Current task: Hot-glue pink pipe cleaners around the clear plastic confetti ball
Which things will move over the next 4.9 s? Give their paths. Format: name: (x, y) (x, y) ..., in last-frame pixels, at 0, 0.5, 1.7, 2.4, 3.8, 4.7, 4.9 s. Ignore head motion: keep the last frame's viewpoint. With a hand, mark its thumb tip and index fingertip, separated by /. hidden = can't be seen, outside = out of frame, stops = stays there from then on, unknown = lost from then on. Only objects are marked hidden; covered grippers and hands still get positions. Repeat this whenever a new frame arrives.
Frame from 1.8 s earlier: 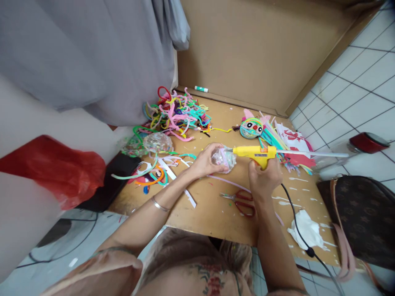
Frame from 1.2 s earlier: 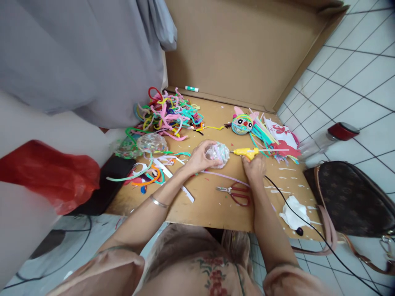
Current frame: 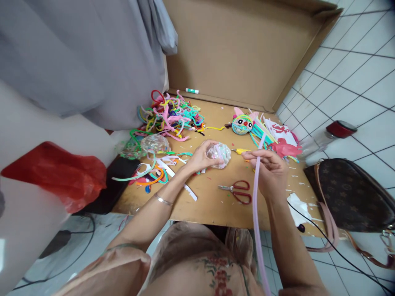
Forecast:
long pink pipe cleaner: (256, 210) (258, 201) (231, 188) (233, 192) (233, 193) (233, 185) (231, 187)
right hand: (251, 157)/(251, 155) (233, 161)/(226, 158) (222, 160)/(219, 158) (225, 160)/(220, 158) (225, 160)/(219, 158) (226, 159)/(222, 150) (225, 159)/(224, 149)

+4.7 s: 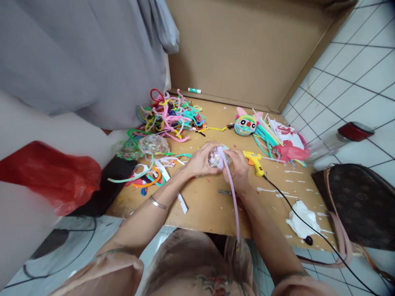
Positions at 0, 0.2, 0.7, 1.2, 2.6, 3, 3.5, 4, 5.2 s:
long pink pipe cleaner: (233, 191) (232, 192) (237, 193) (240, 190) (238, 188) (240, 194) (239, 200) (230, 196) (231, 188)
crumpled white tissue: (303, 220) (303, 220) (303, 220) (303, 220) (303, 220) (303, 220) (303, 220) (303, 220) (266, 228)
left hand: (218, 170)/(222, 148) (218, 170)/(222, 147) (218, 171)/(222, 147) (220, 172)/(223, 148) (220, 173)/(225, 149) (220, 173)/(224, 149) (221, 172)/(226, 149) (224, 172)/(225, 150) (227, 174)/(225, 150)
right hand: (227, 163)/(223, 152) (226, 162)/(224, 152) (224, 161)/(221, 156) (226, 160)/(221, 155) (228, 160)/(224, 153) (227, 159)/(224, 153) (228, 156)/(224, 153) (240, 181)/(233, 170) (283, 228)/(277, 229)

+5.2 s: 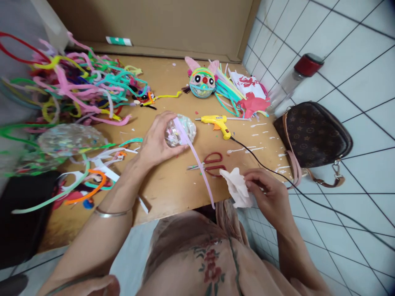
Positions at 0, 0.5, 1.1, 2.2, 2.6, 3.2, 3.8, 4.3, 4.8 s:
long pink pipe cleaner: (197, 160) (195, 160) (188, 158) hidden hidden (190, 161) (199, 164) stops
crumpled white tissue: (237, 187) (230, 180) (233, 177) (247, 181) (242, 178) (245, 180) (240, 160) (248, 163) (251, 165)
left hand: (189, 148)/(178, 119) (187, 152)/(178, 116) (184, 158)/(179, 113) unknown
right hand: (251, 181)/(246, 184) (242, 175)/(238, 176) (247, 183)/(241, 180) (257, 177)/(257, 183) (250, 186)/(246, 179) (241, 196)/(243, 185) (238, 174)/(233, 167) (233, 170)/(228, 167) (215, 153)/(211, 147)

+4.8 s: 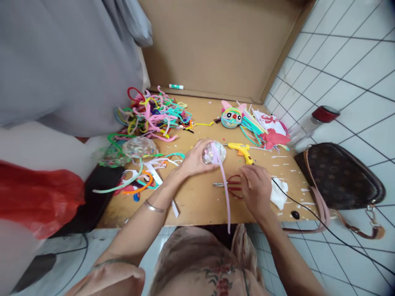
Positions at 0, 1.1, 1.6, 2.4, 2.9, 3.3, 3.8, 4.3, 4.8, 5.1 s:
long pink pipe cleaner: (225, 184) (242, 184) (251, 183) (251, 178) (248, 180) (249, 180) (249, 181) (243, 182) (235, 184) (217, 187)
right hand: (241, 175)/(238, 169) (219, 152)/(214, 152) (219, 153)/(214, 153) (219, 153)/(216, 154) (218, 154)/(215, 154) (219, 154)/(215, 154) (218, 153)/(216, 154) (218, 154)/(215, 152) (219, 155)/(214, 153) (221, 155)/(215, 152)

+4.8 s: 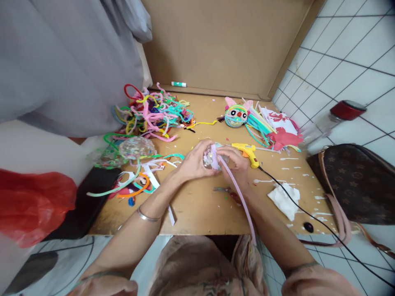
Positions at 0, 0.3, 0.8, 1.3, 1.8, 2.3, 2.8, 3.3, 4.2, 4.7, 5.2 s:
long pink pipe cleaner: (239, 192) (219, 193) (226, 193) (229, 192) (248, 195) (249, 190) (240, 196) (232, 194) (227, 200) (220, 204) (224, 203)
right hand: (221, 157)/(216, 156) (223, 158)/(216, 155) (259, 198)/(259, 185) (241, 190)/(244, 174) (221, 158)/(216, 155) (221, 159)/(218, 156) (219, 162)/(216, 158) (217, 160)/(216, 156) (217, 154)/(215, 152) stops

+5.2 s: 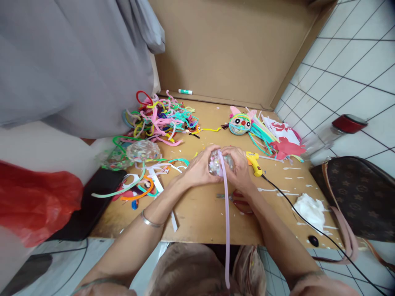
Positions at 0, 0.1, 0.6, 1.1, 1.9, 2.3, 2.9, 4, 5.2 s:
long pink pipe cleaner: (227, 210) (228, 212) (244, 209) (239, 210) (231, 206) (228, 205) (231, 208) (228, 211) (251, 204)
right hand: (222, 161)/(221, 159) (222, 161)/(221, 158) (222, 159)/(225, 149) (223, 160)/(229, 142) (225, 158)/(229, 140) (225, 159)/(227, 141) (230, 155)/(231, 139) (221, 168)/(218, 158) (224, 165)/(222, 164)

